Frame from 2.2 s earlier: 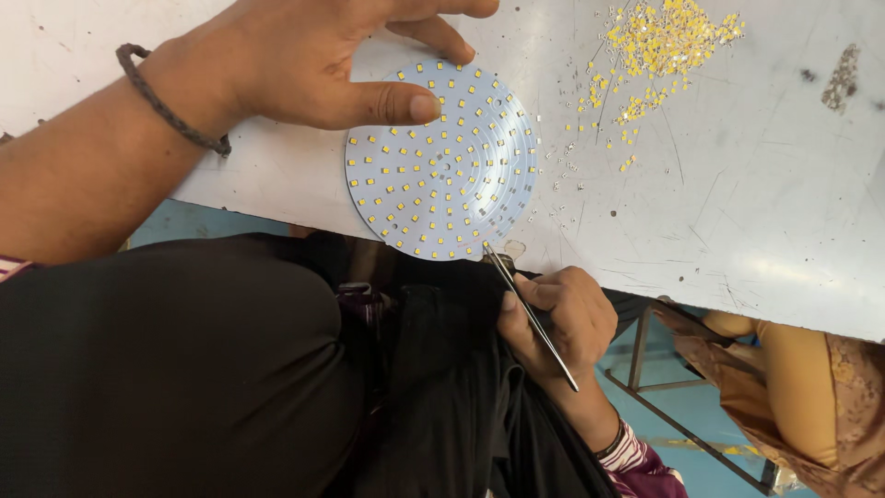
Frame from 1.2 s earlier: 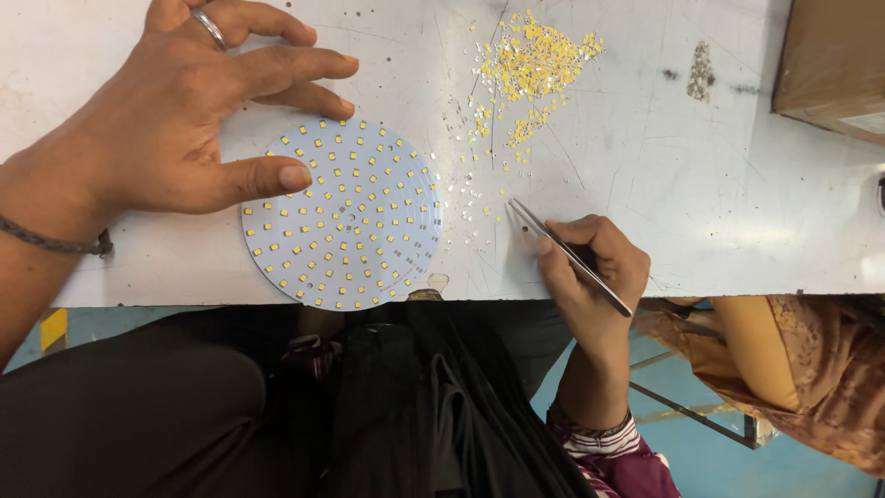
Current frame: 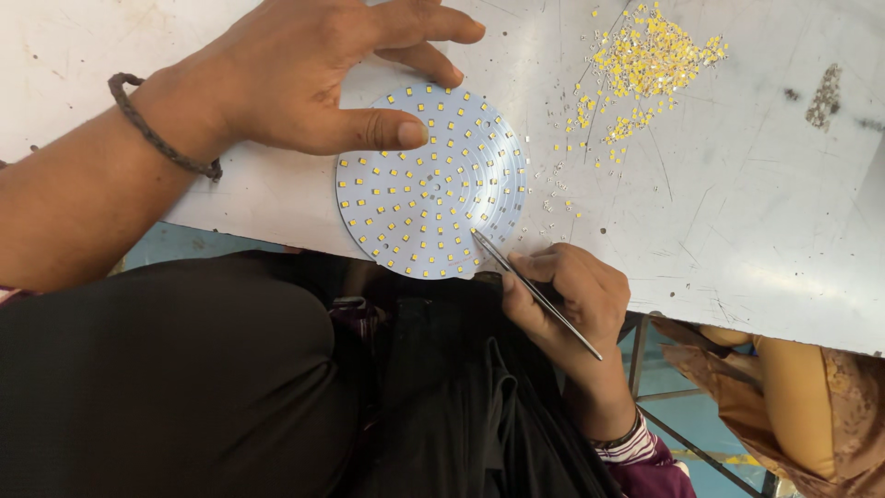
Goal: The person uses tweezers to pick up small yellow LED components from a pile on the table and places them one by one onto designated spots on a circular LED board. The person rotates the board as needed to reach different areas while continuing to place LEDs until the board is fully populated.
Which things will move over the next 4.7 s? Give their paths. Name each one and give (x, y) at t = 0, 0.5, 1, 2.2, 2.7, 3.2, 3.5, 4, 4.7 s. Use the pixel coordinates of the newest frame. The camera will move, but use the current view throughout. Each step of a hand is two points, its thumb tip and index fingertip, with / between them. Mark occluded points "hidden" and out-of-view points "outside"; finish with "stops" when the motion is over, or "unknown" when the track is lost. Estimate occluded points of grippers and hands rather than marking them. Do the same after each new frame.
metal tweezers: (538, 295) (624, 277) (618, 275) (572, 274) (582, 279) (644, 285) (635, 277) (637, 280) (537, 310)
left hand: (421, 150)/(462, 30) (432, 152)/(474, 42) (430, 155)/(473, 43) (428, 148)/(470, 30) (429, 151)/(464, 36) (429, 148)/(470, 42) (429, 151)/(472, 48) (434, 150)/(469, 51) (418, 158)/(462, 44)
right hand: (505, 272)/(525, 268) (599, 249)/(612, 248) (586, 249)/(603, 247) (533, 262)/(550, 249) (542, 264)/(557, 254) (615, 264)/(626, 262) (606, 257)/(622, 256) (607, 260)/(621, 259) (504, 285)/(529, 283)

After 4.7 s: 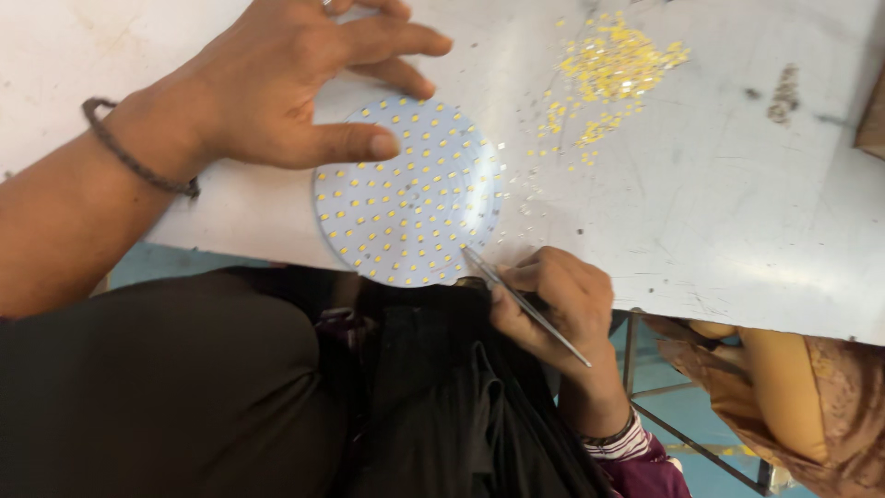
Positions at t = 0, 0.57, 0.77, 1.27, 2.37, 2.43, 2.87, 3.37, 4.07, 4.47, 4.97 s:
metal tweezers: (527, 306) (688, 112) (618, 223) (615, 262) (612, 265) (609, 288) (544, 309) (610, 295) (593, 269) (598, 270) (564, 280)
left hand: (400, 157)/(441, 42) (406, 139)/(452, 27) (401, 143)/(447, 32) (410, 145)/(448, 44) (411, 147)/(448, 40) (410, 150)/(448, 39) (409, 147)/(453, 22) (415, 137)/(451, 24) (412, 140)/(447, 31) (416, 146)/(454, 38) (406, 150)/(444, 32)
right hand: (493, 282)/(517, 279) (662, 79)/(682, 82) (586, 209)/(603, 199) (589, 243)/(599, 240) (582, 243)/(596, 243) (566, 262)/(582, 261) (513, 286)/(537, 285) (565, 254)/(583, 255) (566, 244)/(586, 244) (571, 247)/(588, 248) (528, 269)/(541, 255)

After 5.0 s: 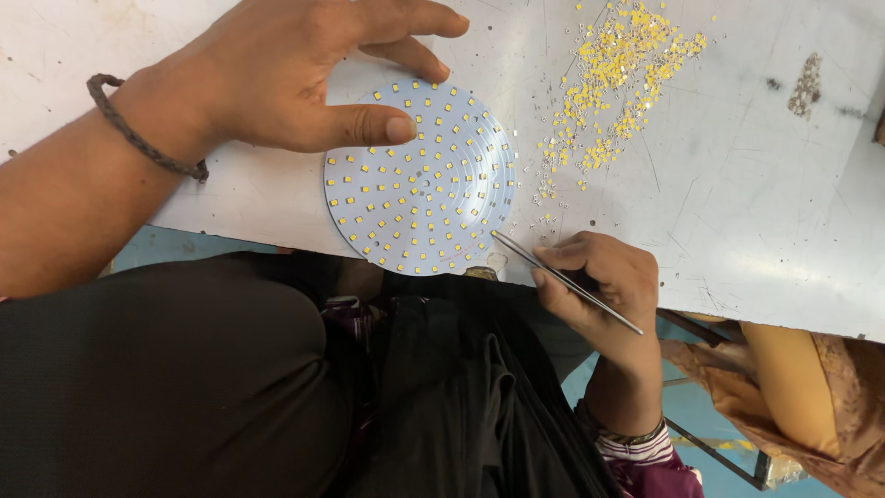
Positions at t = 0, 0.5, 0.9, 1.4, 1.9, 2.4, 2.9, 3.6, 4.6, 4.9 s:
metal tweezers: (568, 282) (620, 276) (617, 271) (614, 265) (600, 271) (581, 252) (614, 250) (605, 247) (575, 247) (626, 226)
left hand: (410, 149)/(449, 25) (416, 143)/(452, 31) (417, 144)/(446, 37) (418, 143)/(447, 36) (414, 141)/(451, 25) (410, 139)/(449, 24) (421, 143)/(458, 29) (423, 143)/(459, 30) (416, 154)/(460, 44) (415, 155)/(465, 43)
right hand: (532, 271)/(545, 256) (589, 258)/(606, 251) (586, 254)/(602, 249) (584, 246)/(599, 241) (564, 255)/(577, 248) (545, 244)/(560, 234) (582, 229)/(595, 230) (573, 232)/(589, 226) (546, 241)/(559, 230) (596, 214)/(604, 208)

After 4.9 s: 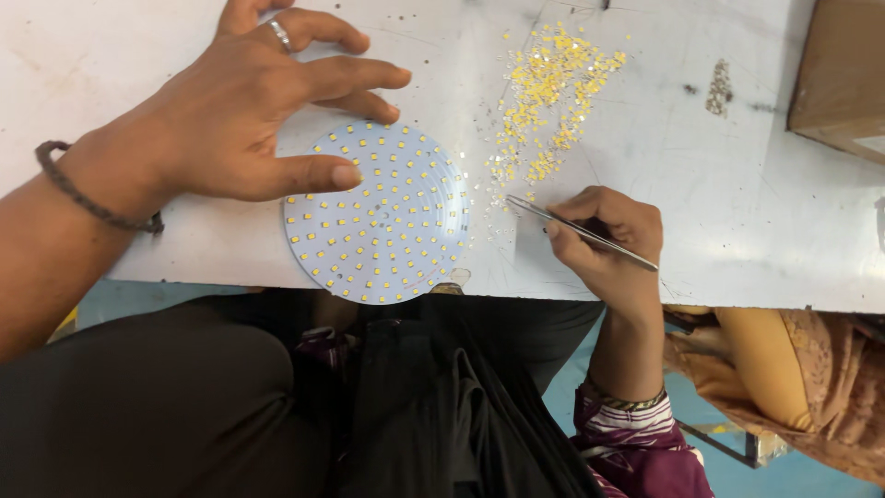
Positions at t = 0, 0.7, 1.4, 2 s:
metal tweezers: (582, 232) (574, 235) (642, 187) (553, 238)
right hand: (553, 223)/(560, 217) (541, 230)/(553, 220) (670, 190)/(650, 208) (520, 242)/(531, 229)

